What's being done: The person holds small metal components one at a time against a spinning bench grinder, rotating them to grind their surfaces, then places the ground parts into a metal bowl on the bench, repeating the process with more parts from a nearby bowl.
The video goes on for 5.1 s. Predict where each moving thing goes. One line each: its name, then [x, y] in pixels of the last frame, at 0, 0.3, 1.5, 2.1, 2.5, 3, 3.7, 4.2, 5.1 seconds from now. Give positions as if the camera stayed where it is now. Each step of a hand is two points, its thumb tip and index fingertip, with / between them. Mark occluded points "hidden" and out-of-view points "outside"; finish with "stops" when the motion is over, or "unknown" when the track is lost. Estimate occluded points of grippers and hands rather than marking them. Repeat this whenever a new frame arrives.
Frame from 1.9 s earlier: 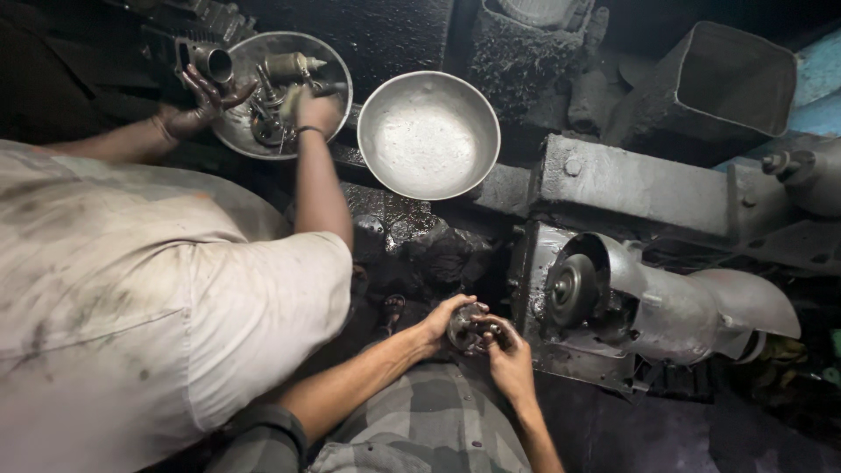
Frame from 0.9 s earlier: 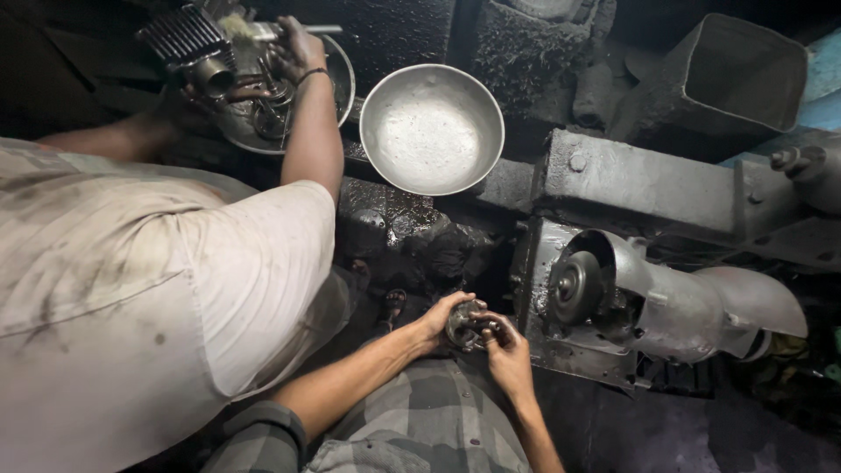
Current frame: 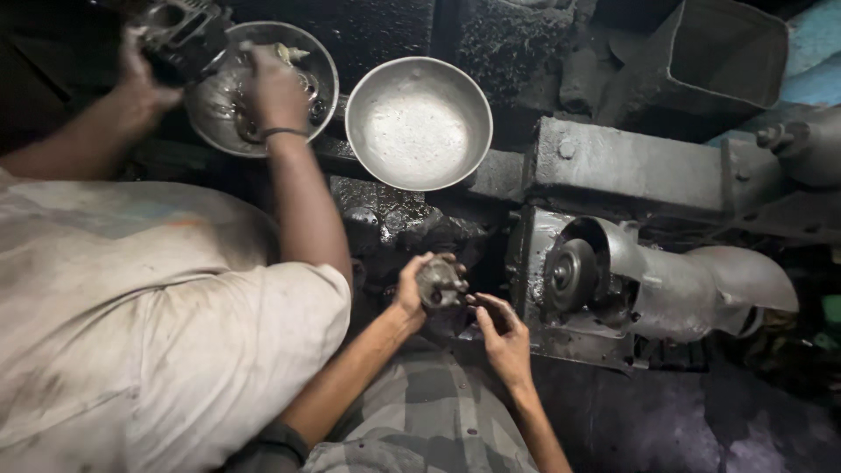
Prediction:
small metal crank disc with shaft: [439, 282] [433, 260] [331, 278] [286, 201] [275, 80] [265, 62] [289, 55] [307, 67] [311, 33]
dark-handled cleaning brush: hidden [410, 147] [393, 86] [323, 83] [321, 53] [336, 75] [355, 91] [352, 47] [363, 77]
left hand: [428, 254]/[453, 257] [418, 233]/[449, 232] [319, 264]/[344, 254] [276, 197]/[297, 184] [272, 73]/[299, 59] [249, 51]/[272, 30] [274, 40]/[293, 13] [217, 64]/[193, 43] [263, 38]/[314, 0]
right hand: [480, 311]/[478, 297] [476, 311]/[473, 298] [376, 90]/[383, 94] [295, 96]/[308, 81] [308, 68]/[309, 48] [315, 79]/[317, 66] [339, 81]/[345, 70] [327, 51]/[330, 40] [356, 76]/[356, 60]

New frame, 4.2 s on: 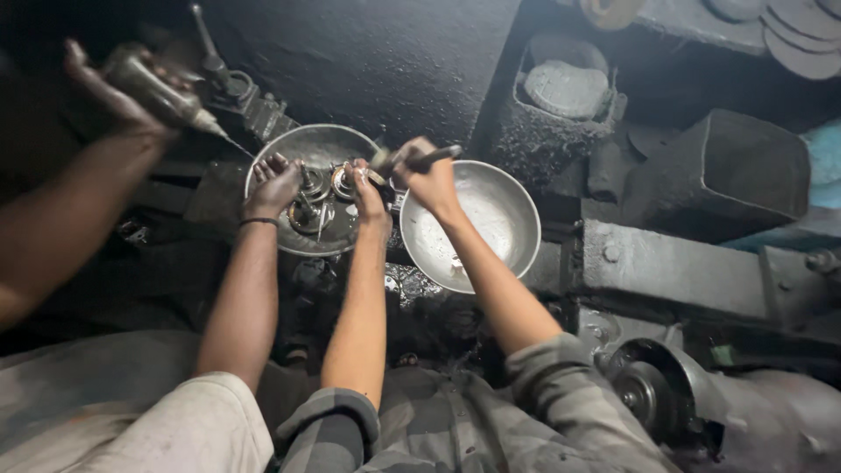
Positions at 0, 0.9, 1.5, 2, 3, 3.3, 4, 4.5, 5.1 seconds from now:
small metal crank disc with shaft: [373, 177] [391, 162] [392, 159] [396, 166] [466, 223] stops
dark-handled cleaning brush: [415, 159] [418, 180] [425, 173] [478, 208] [506, 244] stops
shiny metal crank disc with hole and shaft: [344, 181] [344, 181] [344, 181] [344, 181] [344, 181] [351, 175] [358, 174] [379, 171] [521, 262]
left hand: [280, 163]/[261, 145] [332, 149]/[382, 117] [344, 147]/[382, 120] [410, 156]/[405, 138] [417, 197]/[417, 185] [356, 146]/[336, 136] [344, 160]/[334, 144] [353, 188]/[357, 181] [493, 281]/[495, 275]
right hand: [391, 162]/[397, 153] [412, 179]/[414, 166] [421, 166]/[417, 158] [466, 206]/[475, 202] [502, 331]/[515, 303] [489, 390]/[488, 369] [480, 400]/[475, 389] [488, 399]/[481, 389] [540, 370]/[541, 345]

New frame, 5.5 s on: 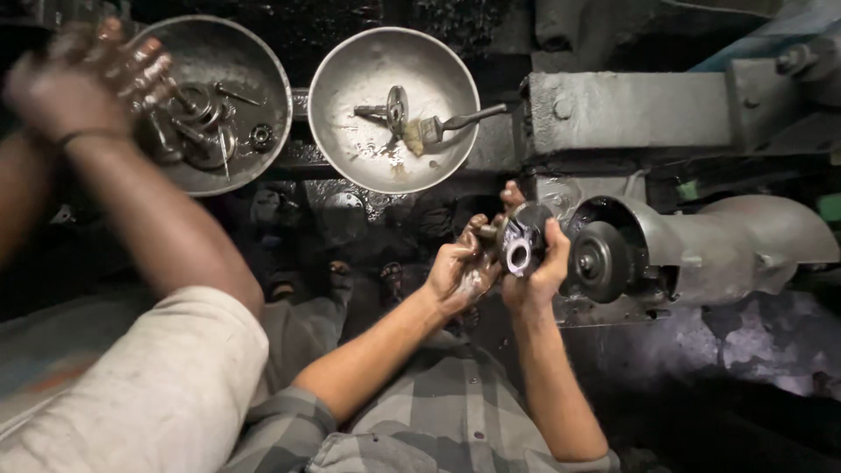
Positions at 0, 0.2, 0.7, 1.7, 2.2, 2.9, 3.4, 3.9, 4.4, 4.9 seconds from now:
shiny metal crank disc with hole and shaft: [523, 239] [536, 274] [512, 331] [548, 299] [548, 301] [542, 288] [538, 288] [544, 302] [557, 323] [540, 306]
left hand: [477, 238]/[485, 219] [473, 261]/[488, 238] [508, 307]/[509, 304] [542, 293]/[545, 275] [538, 294]/[542, 275] [536, 293]/[540, 269] [526, 295]/[532, 266] [532, 294]/[535, 274] [536, 322]/[546, 297] [527, 310]/[529, 286]
right hand: [557, 219]/[516, 191] [567, 258]/[524, 239] [533, 318]/[512, 309] [546, 307]/[521, 289] [545, 309]/[520, 291] [540, 308]/[516, 281] [530, 306]/[504, 278] [539, 309]/[516, 289] [540, 338]/[531, 305] [532, 322]/[514, 301]

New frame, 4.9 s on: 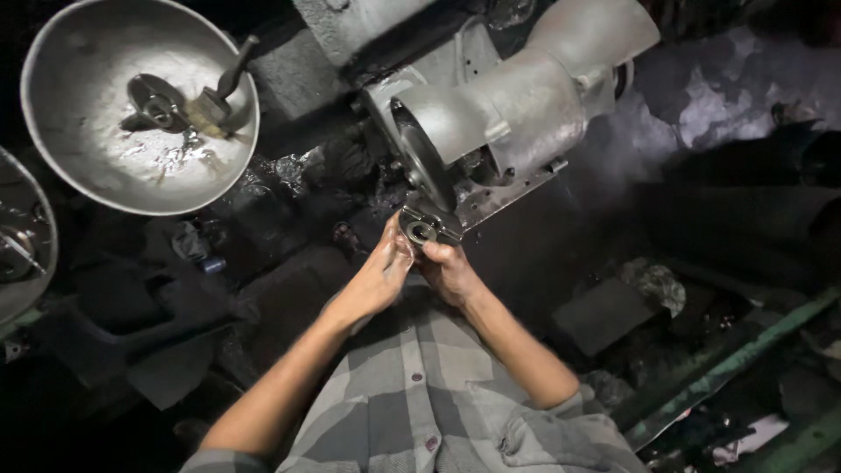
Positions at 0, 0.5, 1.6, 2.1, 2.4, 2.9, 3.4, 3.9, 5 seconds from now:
shiny metal crank disc with hole and shaft: [428, 226] [429, 216] [456, 221] [440, 213] [459, 256] [450, 212] [436, 211] [455, 217] [437, 212]
left hand: [407, 243]/[410, 211] [411, 224]/[413, 197] [424, 223]/[444, 209] [409, 202]/[441, 204] [421, 246]/[451, 226] [422, 213]/[441, 207] [425, 205]/[432, 207] [437, 228]/[434, 208] [422, 226]/[415, 204]
right hand: [429, 245]/[411, 229] [431, 230]/[410, 217] [442, 244]/[444, 227] [432, 231]/[426, 215] [443, 289]/[451, 250] [459, 232]/[437, 209] [448, 213]/[429, 203] [495, 210]/[442, 230] [472, 204]/[427, 223]

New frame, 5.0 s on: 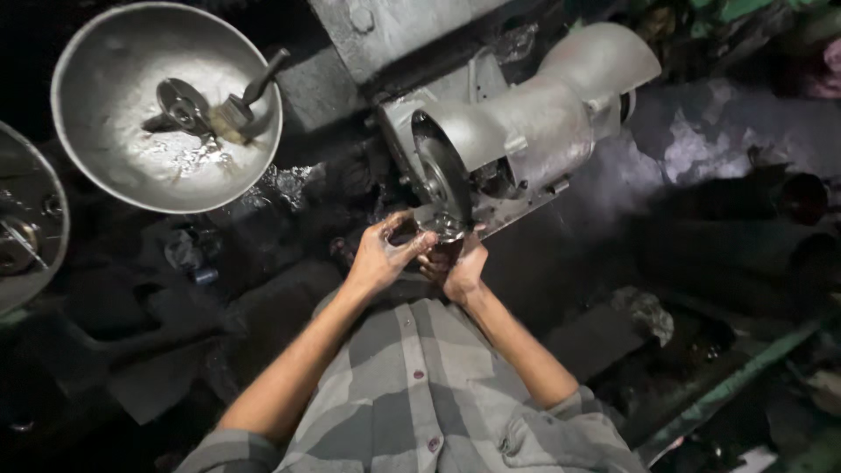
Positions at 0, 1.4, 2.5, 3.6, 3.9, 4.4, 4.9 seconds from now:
shiny metal crank disc with hole and shaft: [444, 226] [461, 228] [464, 224] [462, 242] [460, 229] [469, 257] [455, 219]
left hand: [432, 237]/[424, 217] [453, 255]/[452, 229] [457, 239]/[445, 211] [453, 247]/[446, 225] [441, 225]/[437, 216] [435, 262]/[443, 244] [429, 221]/[443, 215]
right hand: [476, 221]/[432, 237] [478, 237]/[452, 241] [504, 213]/[456, 205] [496, 244]/[461, 230] [494, 228]/[452, 213] [465, 279]/[461, 241] [445, 235]/[450, 215]

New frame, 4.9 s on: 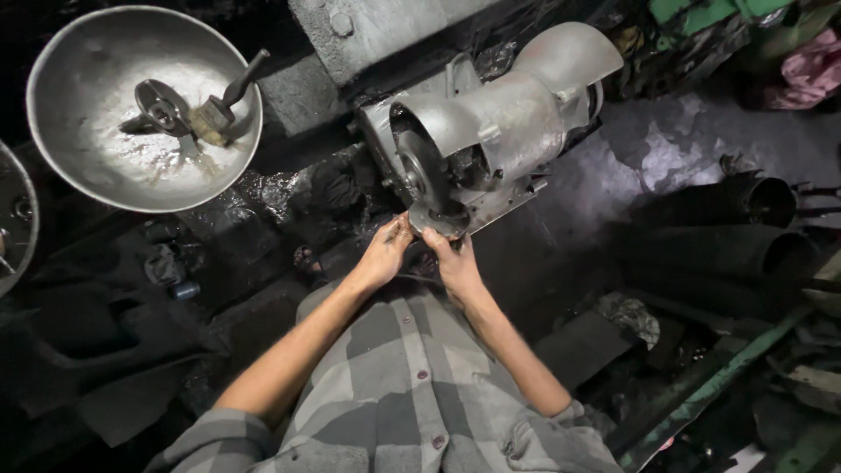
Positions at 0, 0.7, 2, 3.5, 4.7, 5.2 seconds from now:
shiny metal crank disc with hole and shaft: [438, 219] [453, 265] [429, 229] [438, 229] [410, 212] [413, 245]
left hand: [412, 221]/[426, 216] [424, 275]/[443, 242] [401, 237]/[410, 220] [419, 241]/[422, 221] [402, 222]/[401, 219] [397, 256]/[397, 222]
right hand: [428, 234]/[433, 216] [487, 250]/[448, 250] [461, 229]/[421, 242] [448, 232]/[419, 234] [420, 214]/[394, 234] [441, 236]/[400, 261]

